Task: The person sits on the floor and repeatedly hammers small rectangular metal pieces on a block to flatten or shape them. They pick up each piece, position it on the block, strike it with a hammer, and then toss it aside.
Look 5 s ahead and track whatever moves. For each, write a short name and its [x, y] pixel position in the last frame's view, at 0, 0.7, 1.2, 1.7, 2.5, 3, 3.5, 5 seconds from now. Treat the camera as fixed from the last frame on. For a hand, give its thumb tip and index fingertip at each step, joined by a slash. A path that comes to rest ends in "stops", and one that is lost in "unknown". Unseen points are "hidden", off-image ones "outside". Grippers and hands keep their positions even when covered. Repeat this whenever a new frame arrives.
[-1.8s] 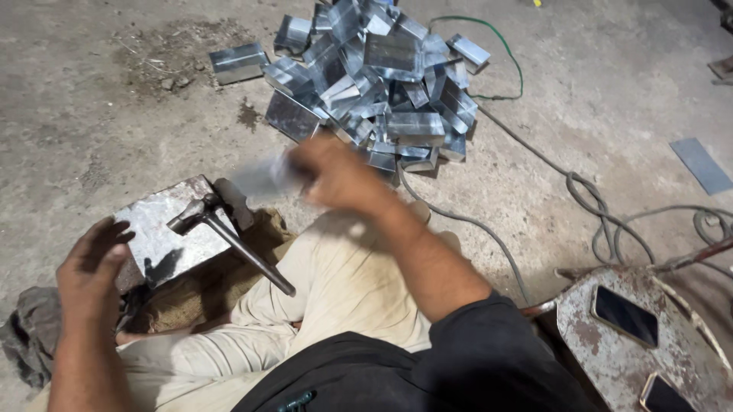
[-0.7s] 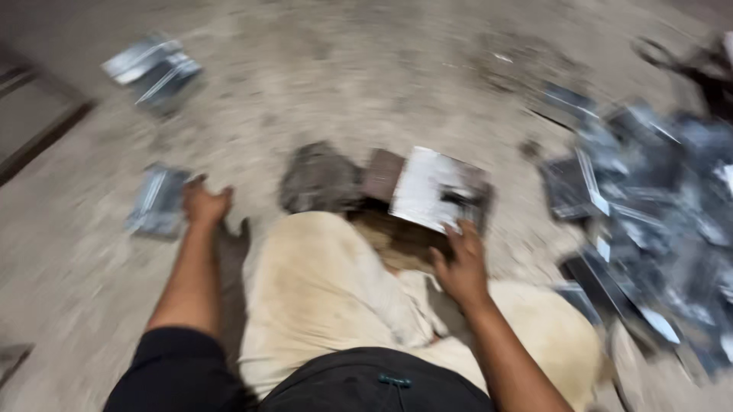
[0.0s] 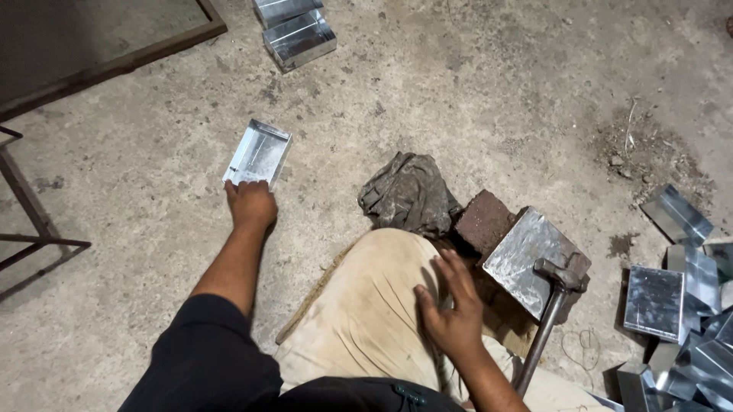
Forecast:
ball-peen hammer: [550, 307] [567, 310] [549, 314] [458, 191] outside [311, 22] [401, 126] [535, 301]
shiny sheet-metal tray: [258, 156] [321, 156] [368, 194] [402, 199] stops
shiny sheet-metal tray: [300, 40] [300, 40] [300, 40] [300, 40] [300, 40] [309, 38] [391, 127] [356, 167]
shiny sheet-metal tray: [286, 9] [286, 9] [286, 9] [286, 9] [286, 9] [297, 1] [423, 95] hidden
left hand: [270, 196]/[263, 190] [315, 199]/[318, 198] [357, 211]/[357, 200] [425, 245]/[435, 248] [316, 19]/[316, 28] [317, 47]/[313, 50] [388, 160]/[389, 164] [350, 211]/[340, 198]
right hand: [420, 287]/[435, 257] [531, 333]/[584, 325] [523, 344]/[527, 330] [420, 232]/[420, 204] [366, 247]/[367, 234] [374, 233]/[374, 229] [439, 206]/[441, 202] [521, 285]/[522, 286]

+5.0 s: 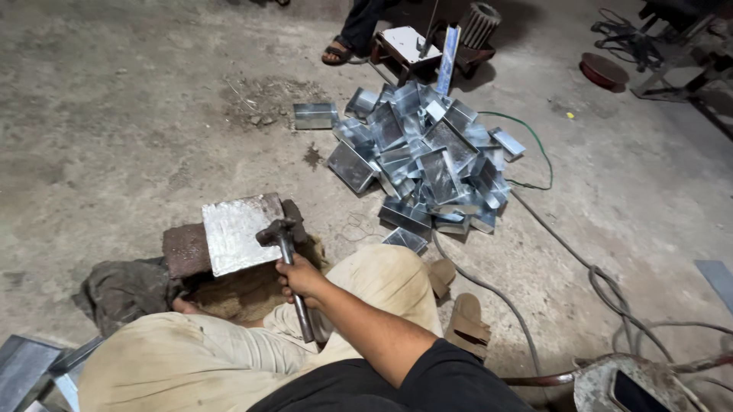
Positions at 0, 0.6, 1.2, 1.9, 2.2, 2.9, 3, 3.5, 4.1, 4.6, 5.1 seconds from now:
ball-peen hammer: [287, 261] [343, 257] [331, 232] [302, 222] [303, 203] [301, 220] [306, 223] [310, 222] [325, 171] [331, 199] [318, 140]
shiny sheet-metal tray: hidden [157, 256] [240, 227] [239, 216] [240, 213] [238, 212] [239, 216] [242, 212] [237, 208] [273, 198] [275, 203]
left hand: [105, 362]/[88, 363] [165, 285]/[158, 275] [252, 255]/[239, 202] [248, 245]/[237, 189] [249, 244]/[237, 189] [247, 245]/[232, 189] [249, 247]/[233, 195] [235, 205]/[248, 193] [240, 203]/[249, 198] [239, 203]/[241, 183] [254, 210]/[248, 193]
right hand: [275, 261]/[278, 260] [330, 254]/[335, 252] [322, 245]/[326, 227] [304, 237]/[298, 213] [313, 229]/[310, 206] [312, 239]/[308, 216] [316, 239]/[313, 217] [318, 239]/[317, 217] [322, 203]/[326, 185] [336, 222]/[339, 195] [328, 178]/[328, 151]

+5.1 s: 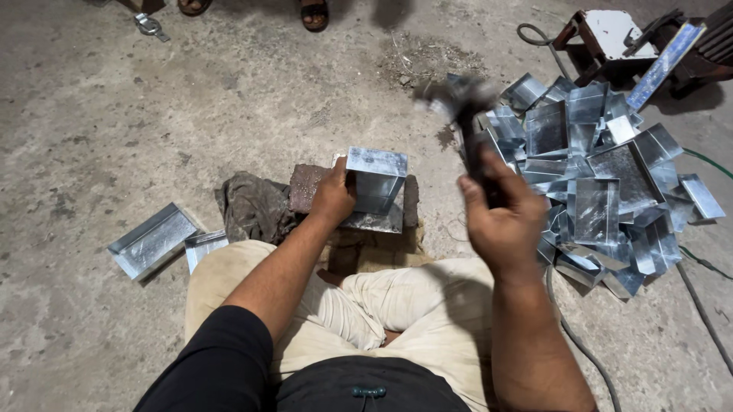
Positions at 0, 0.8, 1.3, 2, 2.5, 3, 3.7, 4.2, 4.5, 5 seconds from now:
ball-peen hammer: [470, 135] [391, 130] [389, 137] [472, 160] [411, 191] [413, 205] [410, 208] [416, 207] [433, 213] [452, 174]
shiny sheet-metal tray: [374, 180] [373, 183] [374, 184] [341, 176] [339, 178] [334, 184] [334, 188] [341, 201] [353, 195] [336, 189]
left hand: [352, 181]/[350, 162] [352, 187]/[346, 162] [351, 191]/[348, 162] [342, 176]/[353, 169] [340, 177]/[351, 170] [349, 179]/[337, 150] [364, 189]/[335, 157] [321, 190]/[332, 175] [345, 184]/[354, 171] [339, 188]/[346, 178]
right hand: [465, 180]/[478, 151] [391, 166]/[395, 139] [394, 173]/[400, 145] [456, 193]/[476, 170] [417, 211]/[424, 190] [418, 225]/[423, 202] [413, 230]/[419, 208] [415, 226]/[424, 209] [425, 229]/[434, 215] [449, 207]/[463, 182]

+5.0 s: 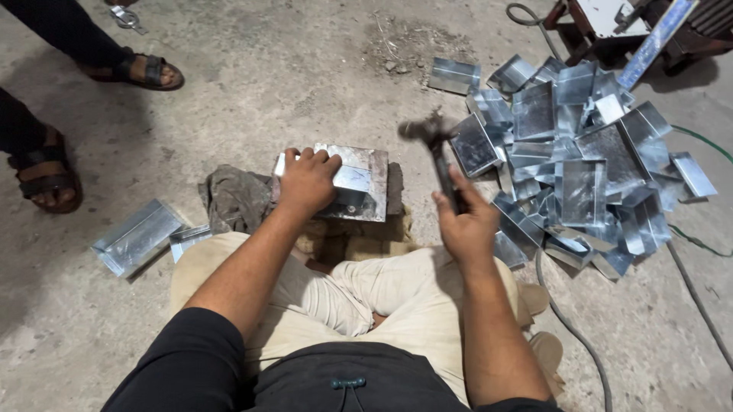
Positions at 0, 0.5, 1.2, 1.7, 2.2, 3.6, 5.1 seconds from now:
ball-peen hammer: [440, 162] [416, 166] [403, 207] [405, 198] [392, 170] [387, 190] [390, 197]
shiny sheet-metal tray: [324, 180] [328, 177] [325, 182] [328, 181] [328, 182] [322, 171] [316, 196]
left hand: [326, 179]/[333, 169] [329, 174]/[336, 167] [325, 168]/[336, 153] [352, 182]/[334, 152] [347, 180]/[340, 157] [336, 167]/[330, 144] [317, 191]/[303, 169]
right hand: [437, 196]/[451, 170] [423, 196]/[428, 169] [405, 228]/[412, 205] [403, 220]/[412, 196] [401, 192]/[399, 168] [394, 213]/[399, 194] [400, 220]/[404, 196]

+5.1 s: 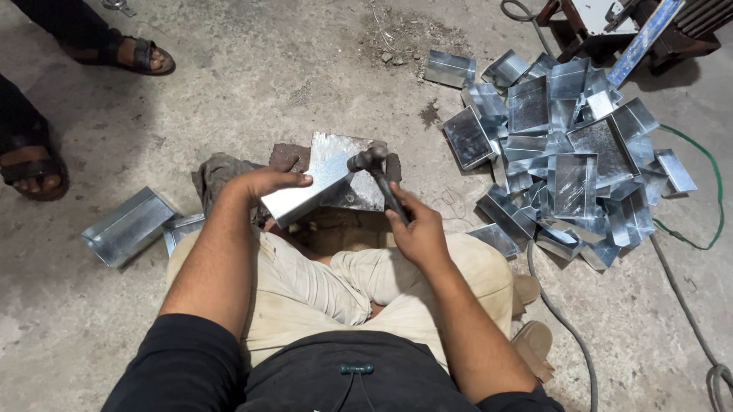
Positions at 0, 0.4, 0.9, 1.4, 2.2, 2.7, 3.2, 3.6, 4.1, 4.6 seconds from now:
ball-peen hammer: [383, 185] [395, 202] [401, 213] [404, 212] [400, 210] [407, 146] [387, 185] [385, 190] [382, 162] [380, 181]
shiny sheet-metal tray: [309, 188] [322, 173] [323, 170] [319, 181] [322, 168] [320, 182] [320, 177] [305, 162] [307, 181] [306, 183]
left hand: [310, 182]/[294, 161] [334, 201]/[304, 141] [348, 194]/[305, 144] [308, 175]/[277, 122] [342, 196]/[300, 140] [321, 215]/[323, 155] [323, 211]/[322, 149] [317, 194]/[315, 132] [316, 211]/[322, 152] [318, 211]/[322, 153]
right hand: [393, 208]/[397, 184] [397, 222]/[403, 201] [396, 223]/[401, 207] [401, 220]/[407, 207] [396, 223]/[404, 206] [407, 186]/[411, 171] [392, 210]/[397, 191] [387, 212]/[393, 195] [389, 194]/[395, 176] [387, 204]/[393, 184]

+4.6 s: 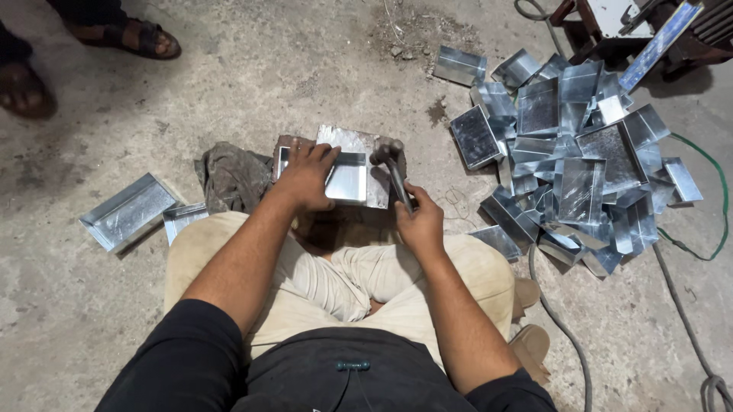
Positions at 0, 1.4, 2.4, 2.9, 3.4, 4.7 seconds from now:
ball-peen hammer: [396, 179] [388, 217] stops
shiny sheet-metal tray: [322, 175] [314, 154] [553, 126] [583, 124] stops
left hand: [329, 204]/[337, 146] [328, 184]/[322, 128] [346, 202]/[337, 141] [326, 177]/[310, 131] [322, 173]/[303, 136] [314, 164]/[294, 126]
right hand: [399, 202]/[406, 182] [395, 211]/[409, 197] [604, 169]/[605, 179] [447, 196]/[452, 185] [451, 188]/[450, 183] [393, 236]/[409, 212]

